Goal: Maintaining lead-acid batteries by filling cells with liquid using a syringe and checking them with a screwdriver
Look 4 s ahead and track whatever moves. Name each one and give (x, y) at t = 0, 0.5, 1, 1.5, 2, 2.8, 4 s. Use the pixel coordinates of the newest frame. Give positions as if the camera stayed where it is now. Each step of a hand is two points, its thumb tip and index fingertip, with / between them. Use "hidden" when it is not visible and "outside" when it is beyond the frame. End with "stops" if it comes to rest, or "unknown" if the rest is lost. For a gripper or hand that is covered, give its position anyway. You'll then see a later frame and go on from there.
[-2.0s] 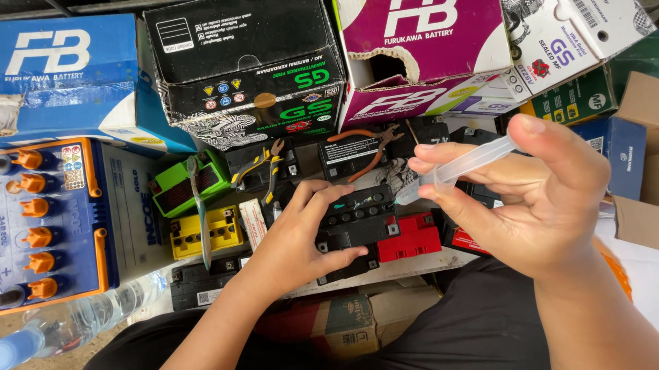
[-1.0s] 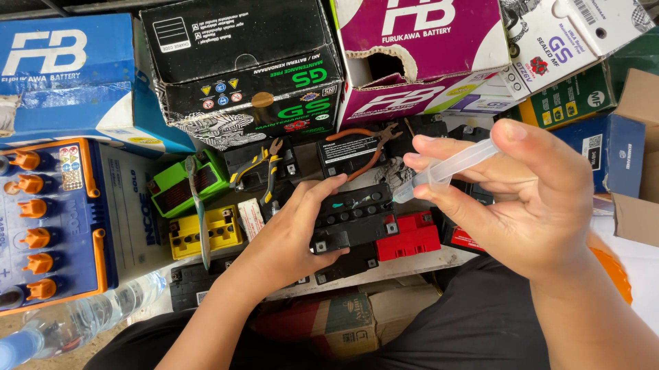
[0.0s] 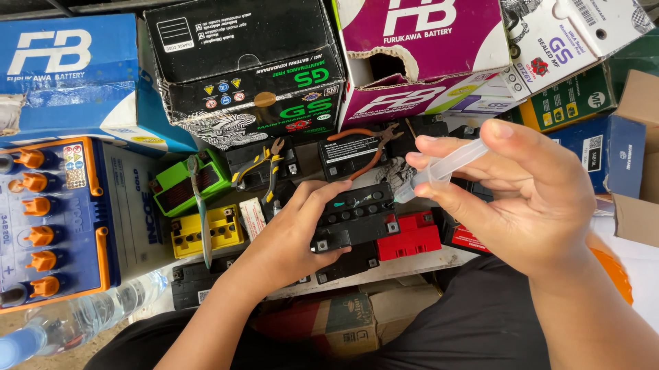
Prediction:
clear plastic syringe: (444, 168) (442, 169) (441, 168) (438, 169) (436, 170) (435, 170) (429, 173)
right hand: (432, 199)/(490, 128) (431, 198)/(486, 128) (429, 198)/(484, 128) (428, 199)/(479, 133) (426, 197)/(476, 135) (428, 195)/(475, 134) (425, 192)/(469, 139)

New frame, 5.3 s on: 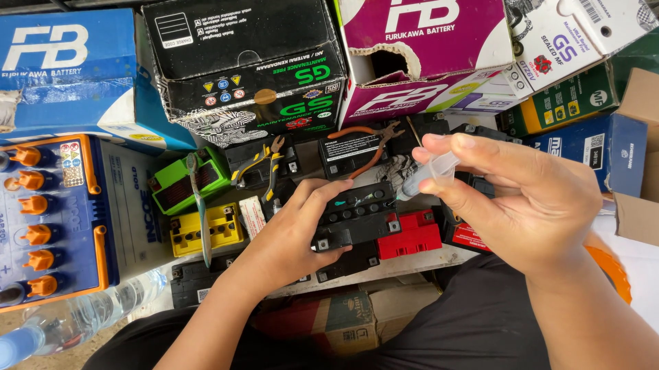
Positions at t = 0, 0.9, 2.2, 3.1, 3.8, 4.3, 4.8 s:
clear plastic syringe: (429, 173) (443, 153) (430, 165) (423, 169) (456, 175) (448, 171) (450, 172)
right hand: (428, 191)/(465, 140) (444, 174)/(478, 108) (464, 147)/(424, 158) (450, 157)/(413, 172) (510, 159)/(454, 169) (484, 156)/(436, 172) (489, 165)/(443, 174)

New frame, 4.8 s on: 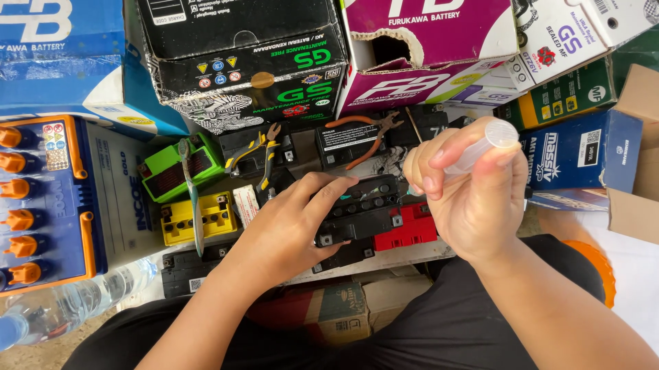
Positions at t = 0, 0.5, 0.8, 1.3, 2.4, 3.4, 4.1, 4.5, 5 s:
clear plastic syringe: (458, 161) (460, 164) (461, 166) (465, 169) (467, 170) (490, 181) (482, 182) stops
right hand: (501, 154)/(450, 163) (511, 158)/(450, 168) (517, 156)/(453, 171) (530, 159)/(458, 174) (536, 168)/(454, 181) (621, 178)/(483, 207) (582, 171)/(479, 204) (574, 168)/(480, 203) (573, 166)/(481, 202)

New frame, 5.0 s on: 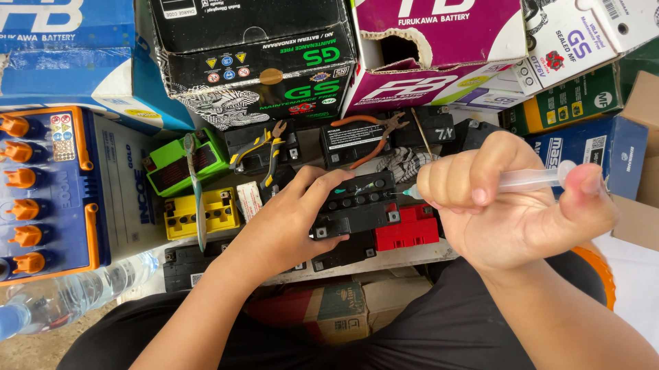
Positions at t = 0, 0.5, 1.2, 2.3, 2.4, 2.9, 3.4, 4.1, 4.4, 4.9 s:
clear plastic syringe: (492, 182) (471, 176) (468, 157) (458, 166) (459, 165) (487, 174) (493, 185) stops
right hand: (586, 169)/(490, 203) (550, 169)/(466, 163) (526, 141)/(461, 164) (531, 154)/(447, 182) (529, 153)/(447, 181) (614, 175)/(470, 203) (611, 186)/(484, 216) (604, 179)/(483, 214) (599, 178)/(485, 215) (591, 173)/(485, 211)

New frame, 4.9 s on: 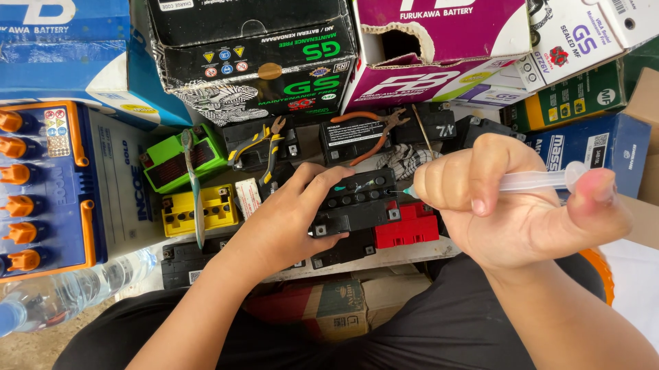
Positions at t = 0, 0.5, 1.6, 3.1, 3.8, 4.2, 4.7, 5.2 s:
clear plastic syringe: (496, 184) (495, 185) (462, 162) (465, 147) (498, 140) (487, 130) (491, 125) (494, 123)
right hand: (607, 175)/(490, 212) (605, 177)/(492, 213) (512, 147)/(449, 172) (546, 129)/(460, 174) (556, 129)/(483, 126) (527, 120)/(477, 114) (536, 109)/(497, 85) (530, 110)/(493, 92)

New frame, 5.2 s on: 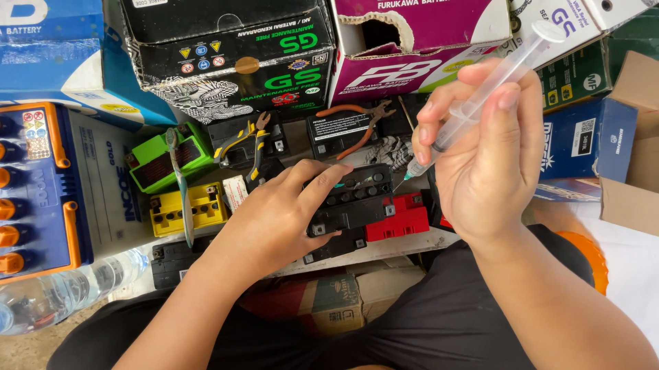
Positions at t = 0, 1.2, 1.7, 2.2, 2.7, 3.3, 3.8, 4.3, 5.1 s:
clear plastic syringe: (474, 107) (482, 116) (477, 117) (475, 120) (474, 117) (474, 115) (476, 111) (475, 107) (464, 88)
small black battery with open cells: (349, 199) (348, 200) (348, 200) (348, 201) (348, 200) (348, 201) (348, 200) (346, 200) (333, 197)
left hand: (327, 234)/(346, 166) (324, 236)/(343, 167) (324, 236)/(343, 167) (325, 236)/(342, 167) (323, 238)/(342, 167) (321, 239)/(343, 168) (321, 239)/(343, 168) (324, 235)/(341, 170) (320, 245)/(328, 164)
right hand: (508, 92)/(472, 76) (577, 88)/(472, 144) (570, 85)/(471, 153) (569, 90)/(468, 155) (569, 83)/(467, 154) (575, 83)/(465, 154) (578, 80)/(467, 154) (577, 72)/(465, 146) (438, 100)/(430, 80)

